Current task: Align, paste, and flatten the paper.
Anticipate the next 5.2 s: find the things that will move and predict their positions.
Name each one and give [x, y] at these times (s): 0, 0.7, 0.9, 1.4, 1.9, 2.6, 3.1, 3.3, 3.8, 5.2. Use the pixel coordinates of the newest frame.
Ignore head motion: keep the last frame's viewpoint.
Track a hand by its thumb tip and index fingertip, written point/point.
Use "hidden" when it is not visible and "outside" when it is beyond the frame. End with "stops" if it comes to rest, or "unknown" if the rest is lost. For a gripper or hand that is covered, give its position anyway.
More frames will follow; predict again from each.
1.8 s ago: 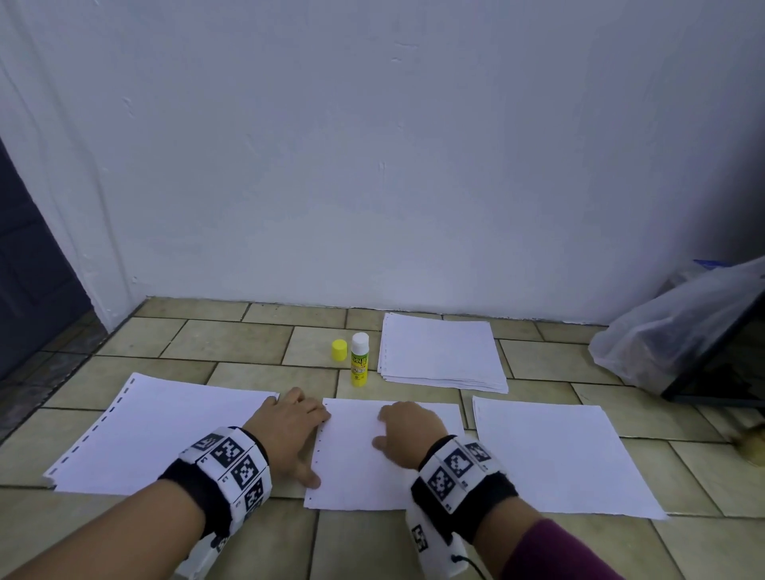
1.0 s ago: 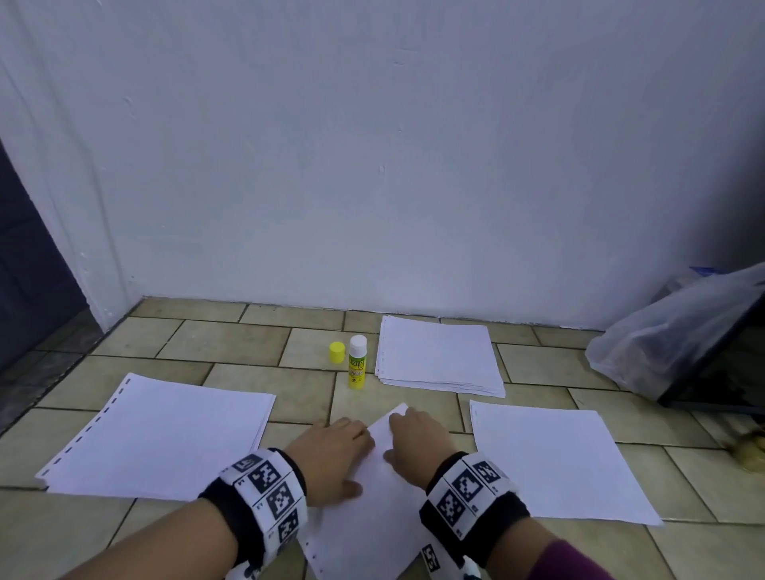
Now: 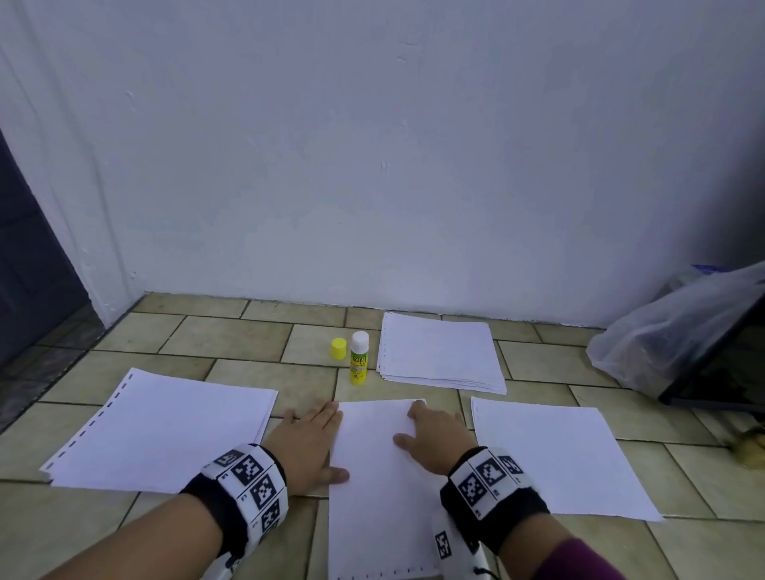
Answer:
white paper sheet with perforated edge: [386, 484] [394, 467] [396, 454] [386, 455] [378, 489] [392, 481] [378, 485] [381, 459] [388, 454] [452, 401]
left hand: [349, 469]/[343, 405] [341, 466]/[335, 427] [343, 482]/[338, 405] [333, 491]/[335, 404] [356, 485]/[363, 433] [350, 486]/[345, 408] [332, 449]/[349, 422] [341, 474]/[354, 405] [346, 484]/[332, 401] [328, 463]/[328, 404]
right hand: [397, 432]/[410, 411] [343, 460]/[354, 428] [346, 464]/[344, 410] [410, 425]/[417, 401] [379, 458]/[375, 423] [390, 439]/[395, 403] [394, 459]/[373, 420] [388, 456]/[368, 411] [424, 478]/[446, 399] [514, 423]/[501, 395]

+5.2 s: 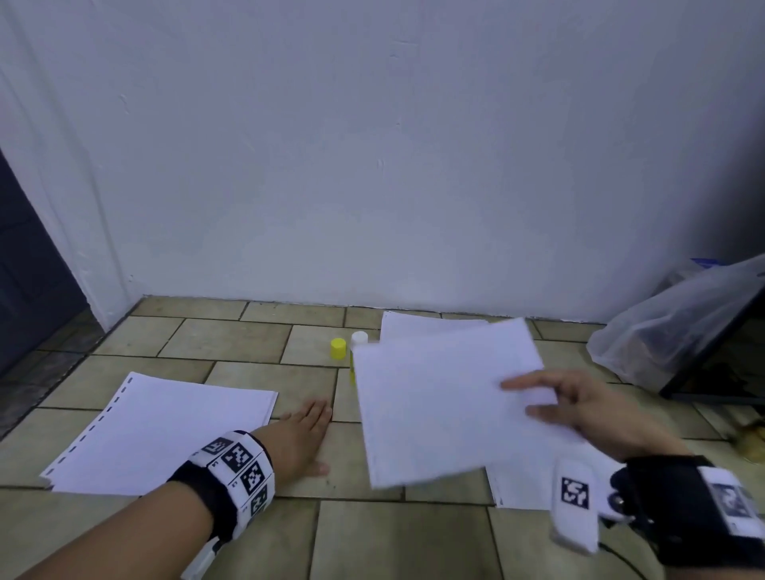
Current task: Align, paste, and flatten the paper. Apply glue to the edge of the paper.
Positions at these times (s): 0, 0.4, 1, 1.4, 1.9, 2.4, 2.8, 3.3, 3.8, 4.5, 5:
white paper sheet with perforated edge: [452, 401] [461, 299] [436, 344] [439, 346] stops
white paper sheet with black-dashed edge: [164, 433] [164, 433] [164, 433] [164, 433] [164, 433] [168, 435] [181, 438] [351, 454] [364, 462] [368, 459] [370, 455]
yellow glue stick: [359, 343] [359, 343] [359, 343] [359, 343] [359, 343] [359, 343] [359, 343] [359, 343] [359, 343] [359, 343] [398, 354]
left hand: [330, 464]/[328, 404] [336, 459]/[331, 394] [333, 458]/[332, 391] [331, 460]/[333, 392] [332, 459]/[331, 396] [240, 481]/[232, 411] [228, 453]/[250, 425] [432, 484]/[398, 457] [386, 466]/[394, 442] [366, 481]/[391, 438] [372, 477]/[390, 432]
right hand: [514, 421]/[501, 394] [517, 326]/[495, 305] [471, 373]/[467, 356] [476, 358]/[468, 343] [490, 506]/[491, 403] [487, 509]/[489, 405] [486, 504]/[487, 404] [488, 442]/[483, 415] [500, 428]/[484, 426] [373, 372]/[382, 349] [393, 355]/[402, 354]

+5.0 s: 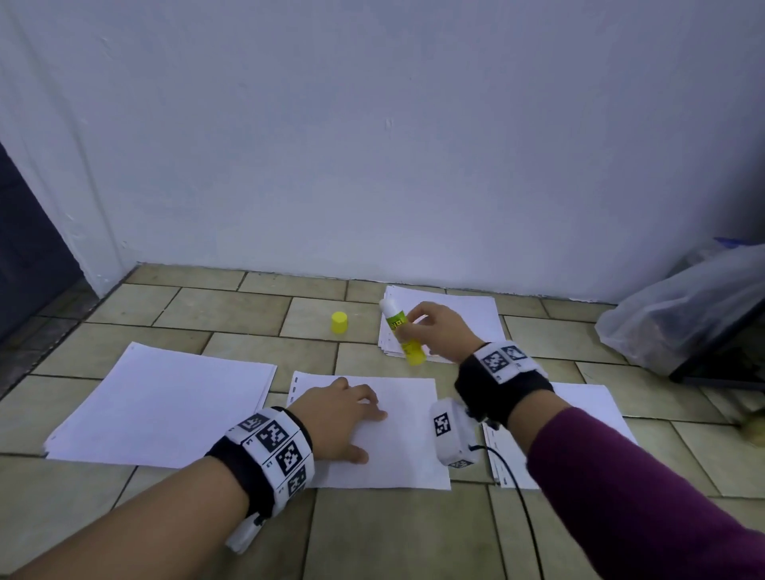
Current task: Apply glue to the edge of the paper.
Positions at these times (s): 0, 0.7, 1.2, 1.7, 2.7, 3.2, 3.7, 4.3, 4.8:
white paper sheet with black-dashed edge: [371, 432] [369, 441] [377, 442] [369, 450] [376, 447] [374, 453] [364, 442] [368, 439] [360, 461]
yellow glue stick: [402, 330] [415, 353] [460, 406] [444, 350] [428, 410] [446, 374] [409, 348] [437, 401] [433, 370]
left hand: [372, 453]/[391, 408] [381, 449]/[387, 400] [351, 421]/[386, 403] [360, 434]/[371, 400] [360, 429]/[367, 393] [356, 450]/[391, 419] [362, 453]/[373, 398] [352, 446]/[371, 399] [358, 460]/[361, 405]
right hand: [396, 330]/[405, 330] [422, 353]/[414, 339] [457, 408]/[446, 394] [447, 355]/[447, 337] [430, 412]/[418, 393] [447, 374]/[452, 363] [409, 351]/[411, 335] [438, 403]/[429, 382] [429, 369]/[437, 356]

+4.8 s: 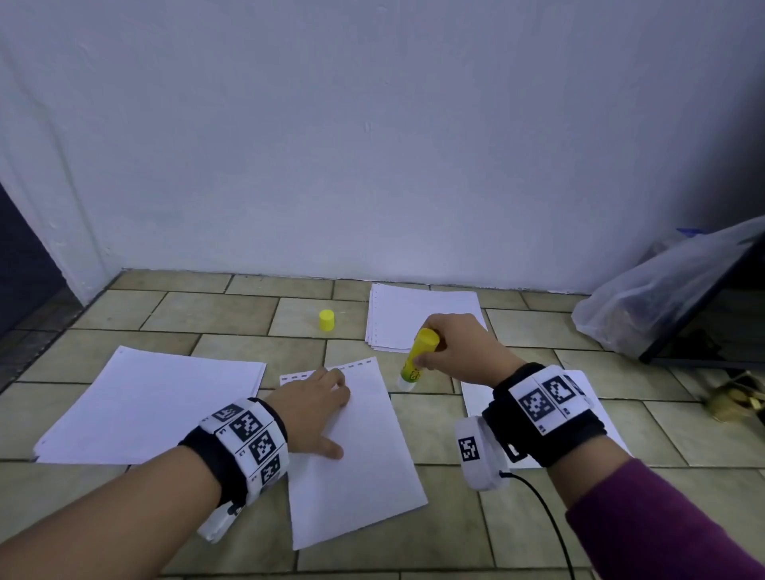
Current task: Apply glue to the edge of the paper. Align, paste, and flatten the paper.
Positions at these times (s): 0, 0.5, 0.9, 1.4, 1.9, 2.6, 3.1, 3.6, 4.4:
white paper sheet with black-dashed edge: [350, 450] [361, 431] [362, 431] [374, 420] [365, 411] [354, 410] [378, 412] [381, 411] [333, 414]
white paper sheet with faint perforations: [544, 414] [544, 414] [544, 414] [544, 414] [544, 414] [544, 414] [537, 408] [550, 405] [416, 404]
yellow glue stick: [417, 359] [369, 340] [399, 373] [439, 364] [374, 317] [339, 325] stops
left hand: [348, 449]/[350, 398] [358, 439]/[350, 382] [345, 430]/[348, 384] [319, 400]/[350, 383] [313, 416]/[331, 377] [317, 415]/[320, 372] [317, 415]/[323, 372] [330, 437]/[322, 365] [325, 448]/[326, 372]
right hand: [414, 358]/[420, 346] [372, 342]/[369, 326] [401, 372]/[389, 357] [439, 366]/[447, 351] [357, 332]/[373, 318] [344, 345]/[359, 311] [482, 432]/[507, 370] [499, 393]/[501, 401] [358, 382]/[373, 376]

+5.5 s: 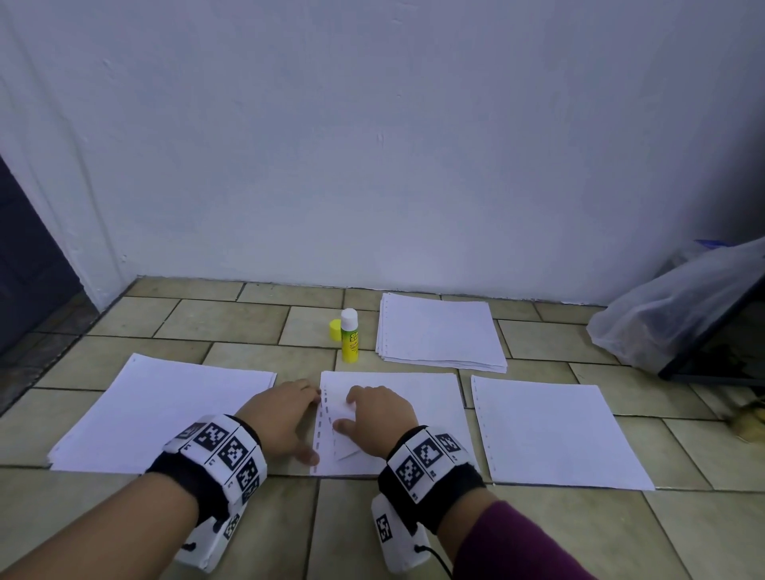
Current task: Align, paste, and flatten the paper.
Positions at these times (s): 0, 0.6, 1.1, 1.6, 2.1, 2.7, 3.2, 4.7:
white paper sheet with faint perforations: [394, 422] [395, 422] [394, 423] [393, 423] [394, 423] [395, 423] [384, 455] [388, 476]
left hand: [323, 454]/[328, 393] [323, 454]/[328, 393] [323, 453]/[328, 391] [315, 457]/[322, 391] [322, 464]/[323, 385] [321, 463]/[324, 376] [369, 438]/[377, 394] [346, 433]/[350, 389]
right hand: [335, 416]/[352, 397] [329, 421]/[343, 395] [327, 426]/[341, 401] [340, 413]/[344, 402] [339, 440]/[346, 396] [417, 411]/[438, 378] [413, 413]/[421, 392] [394, 455]/[387, 395]

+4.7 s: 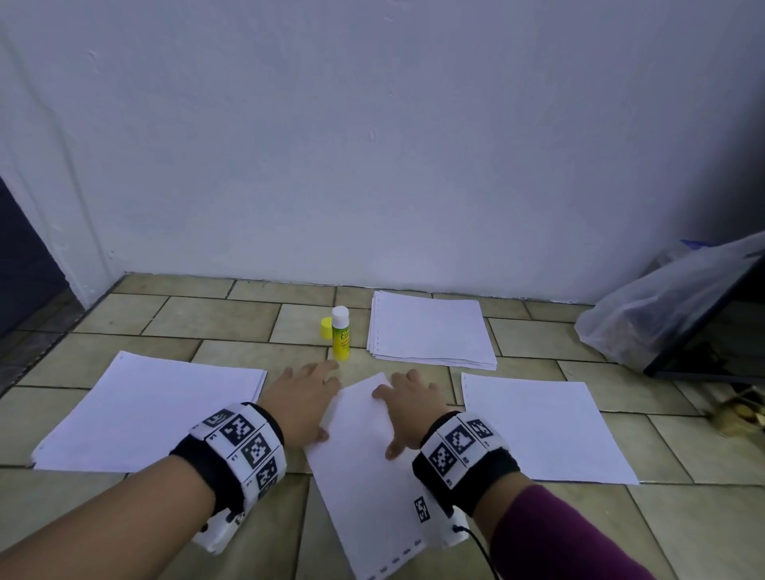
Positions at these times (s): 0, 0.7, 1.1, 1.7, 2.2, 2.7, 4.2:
white paper sheet with faint perforations: [378, 472] [379, 438] [374, 439] [367, 469] [370, 447] [373, 446] [374, 419]
left hand: [337, 430]/[341, 387] [337, 446]/[323, 380] [331, 449]/[318, 385] [351, 454]/[357, 415] [345, 449]/[335, 379] [344, 435]/[330, 388] [322, 445]/[309, 377]
right hand: [385, 452]/[378, 393] [329, 438]/[323, 383] [386, 418]/[395, 389] [400, 417]/[387, 391] [355, 429]/[335, 386] [369, 438]/[378, 378] [403, 435]/[423, 344]

